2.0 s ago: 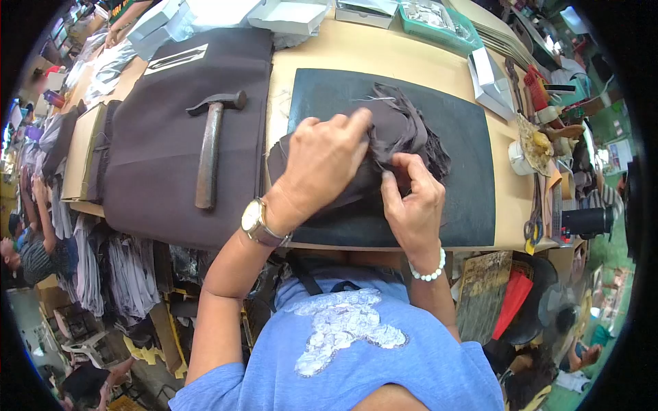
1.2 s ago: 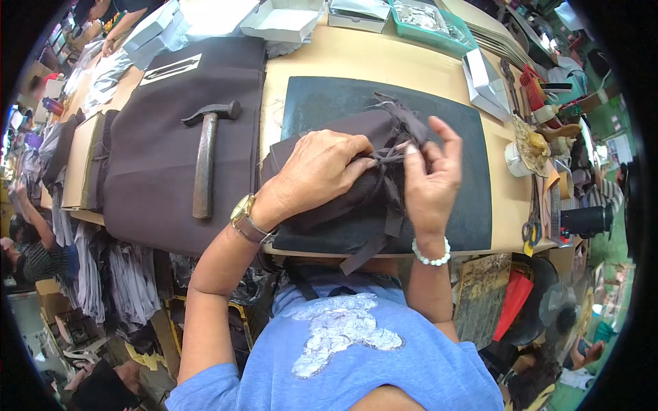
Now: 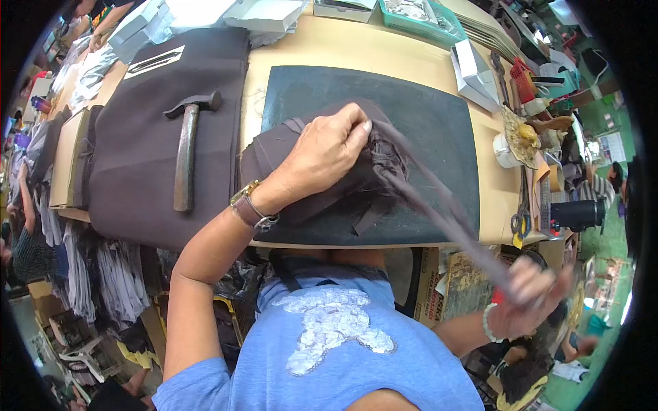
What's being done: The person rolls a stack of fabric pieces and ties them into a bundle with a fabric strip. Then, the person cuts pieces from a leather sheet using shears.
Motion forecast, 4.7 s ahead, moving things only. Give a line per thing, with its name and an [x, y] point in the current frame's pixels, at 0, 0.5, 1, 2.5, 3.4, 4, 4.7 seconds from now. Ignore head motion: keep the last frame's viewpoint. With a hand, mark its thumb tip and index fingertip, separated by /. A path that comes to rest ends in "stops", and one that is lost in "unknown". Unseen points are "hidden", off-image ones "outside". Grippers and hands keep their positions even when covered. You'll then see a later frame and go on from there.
small stack of dark brown fabric pieces: [319, 170] [319, 173] [321, 172] [331, 152] stops
long dark brown fabric strip: [422, 195] [372, 209] [408, 188] [292, 133] [242, 140] [199, 141] [115, 162]
left hand: [369, 126]/[362, 130] [358, 114]/[369, 103] [353, 118]/[363, 110] [218, 100]/[223, 121] [78, 98]/[80, 89] [64, 110]/[73, 116] unknown
right hand: [543, 292]/[558, 259] [353, 178]/[381, 117] [552, 207]/[537, 137] [477, 166]/[465, 185] [477, 188]/[471, 184] [502, 184]/[508, 190] [435, 180]/[439, 184]

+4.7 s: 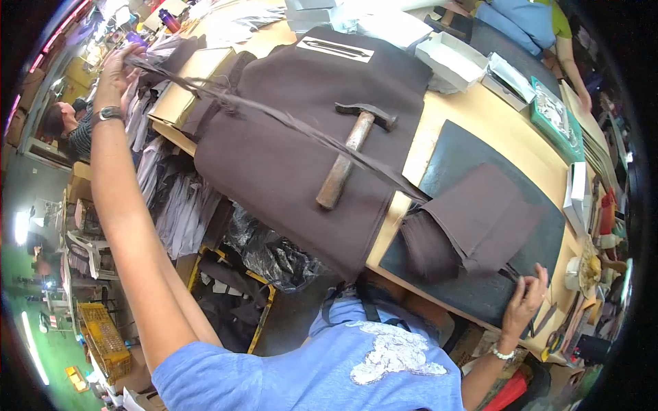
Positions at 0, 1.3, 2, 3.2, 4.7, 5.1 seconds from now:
long dark brown fabric strip: [308, 132] [445, 208] [437, 201] [478, 273] [504, 208] [485, 110]
left hand: [130, 45]/[134, 44] [136, 59]/[138, 48] [464, 173]/[476, 167] [478, 241]/[478, 200] [507, 98]/[508, 107] [408, 113]/[411, 120]
right hand: [525, 280]/[525, 283] [582, 375]/[585, 369] [543, 281]/[554, 256] [494, 331]/[495, 296] [520, 46]/[525, 56] [582, 130]/[578, 140]

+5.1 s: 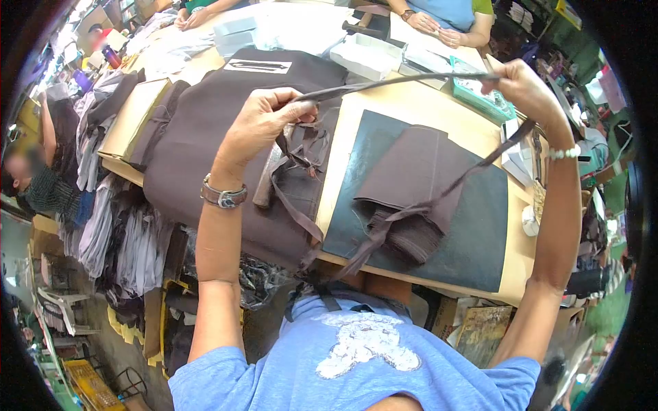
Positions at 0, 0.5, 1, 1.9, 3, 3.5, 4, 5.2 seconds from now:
long dark brown fabric strip: [380, 84] [340, 139] [344, 140] [314, 181] [333, 157] [436, 200] [372, 179] [349, 263]
hammer: [271, 166] [271, 166] [271, 166] [271, 166] [271, 166] [271, 166] [271, 166] [285, 142]
left hand: [310, 102]/[316, 109] [340, 119]/[345, 123] [345, 183]/[358, 169] [255, 149]/[264, 135] [310, 131]/[333, 129] outside [65, 135]/[61, 133] [284, 161]/[265, 153]
right hand: [487, 77]/[486, 89] [362, 125]/[351, 107] [369, 102]/[357, 108] [345, 179]/[330, 165] [331, 176]/[359, 122] [534, 104]/[492, 68] [581, 250]/[577, 230] [467, 247]/[481, 229]

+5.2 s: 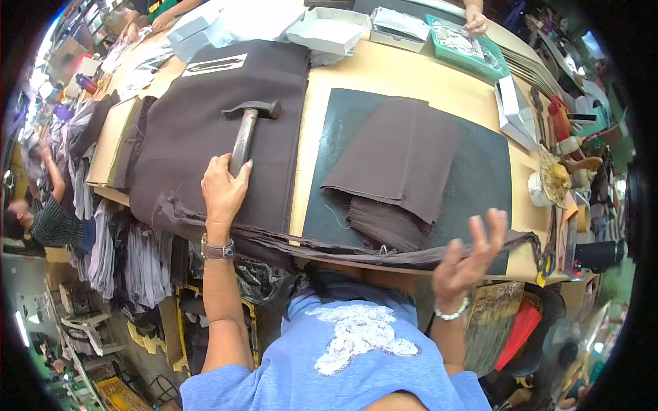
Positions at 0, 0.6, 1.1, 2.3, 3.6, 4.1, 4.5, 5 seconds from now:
small stack of dark brown fabric pieces: [394, 173] [394, 173] [414, 176] [399, 154] [183, 156] [355, 124] [385, 139] [353, 146]
hammer: [244, 142] [504, 278] [493, 343] hidden hidden hidden hidden hidden
left hand: [249, 162]/[229, 156] [397, 283]/[391, 187] [428, 209]/[416, 156] [389, 160]/[368, 133] [162, 159]/[180, 145] [378, 143]/[321, 89] [370, 122]/[331, 75] [322, 127]/[336, 124]
right hand: [459, 239]/[474, 216] [499, 273]/[503, 246] [486, 345]/[497, 348] [396, 142]/[400, 135] [181, 124]/[199, 52] [414, 94]/[355, 89] [455, 116]/[404, 94] [411, 97]/[368, 100]

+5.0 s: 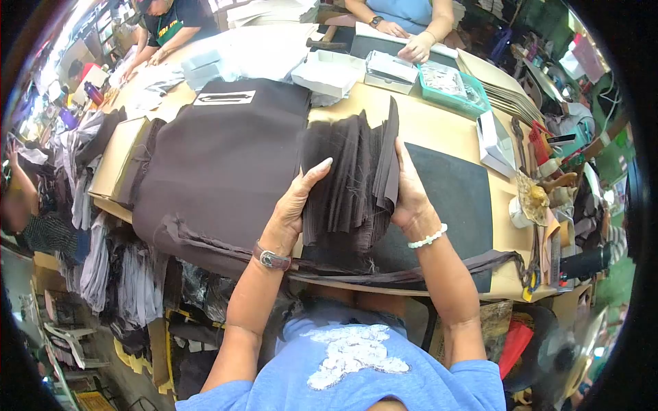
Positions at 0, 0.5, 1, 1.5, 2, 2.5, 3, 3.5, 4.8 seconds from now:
small stack of dark brown fabric pieces: [350, 180] [346, 185] [345, 190] [364, 182] [367, 187] [393, 158] [374, 176] [248, 120] [202, 161]
left hand: [324, 163]/[335, 161] [308, 165]/[322, 164] [311, 185]/[329, 183] [346, 170]/[339, 158] [375, 200]/[334, 140] [352, 187]/[326, 131] [362, 196]/[360, 166] [236, 137]/[238, 125] [211, 150]/[217, 149]
right hand: [398, 138]/[362, 141] [414, 148]/[379, 145] [388, 157]/[370, 163] [430, 164]/[386, 162] [381, 160]/[392, 164] [406, 196]/[412, 171] [380, 208]/[388, 182] [303, 114]/[317, 77] [220, 153]/[214, 146]

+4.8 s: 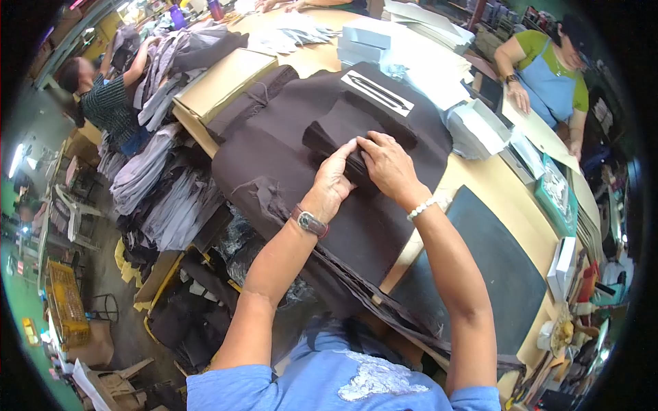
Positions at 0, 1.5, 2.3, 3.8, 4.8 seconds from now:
small stack of dark brown fabric pieces: [344, 149] [375, 182] [375, 182] hidden hidden
long dark brown fabric strip: [365, 290] [365, 290] [365, 290] [365, 290] [495, 244]
tied bundle of dark brown fabric: [250, 103] [372, 145] [371, 150] hidden hidden
large stack of dark brown fabric sheets: [329, 195] [329, 195] [352, 187] [302, 198] [310, 209]
left hand: [353, 141]/[357, 142] [353, 130]/[377, 107] [380, 170]/[376, 139] [267, 212]/[289, 198] [300, 212]/[308, 201]
right hand: [366, 153]/[361, 140] [445, 149]/[446, 141] [422, 130]/[438, 140] [346, 269]/[331, 246] [512, 248]/[508, 238]

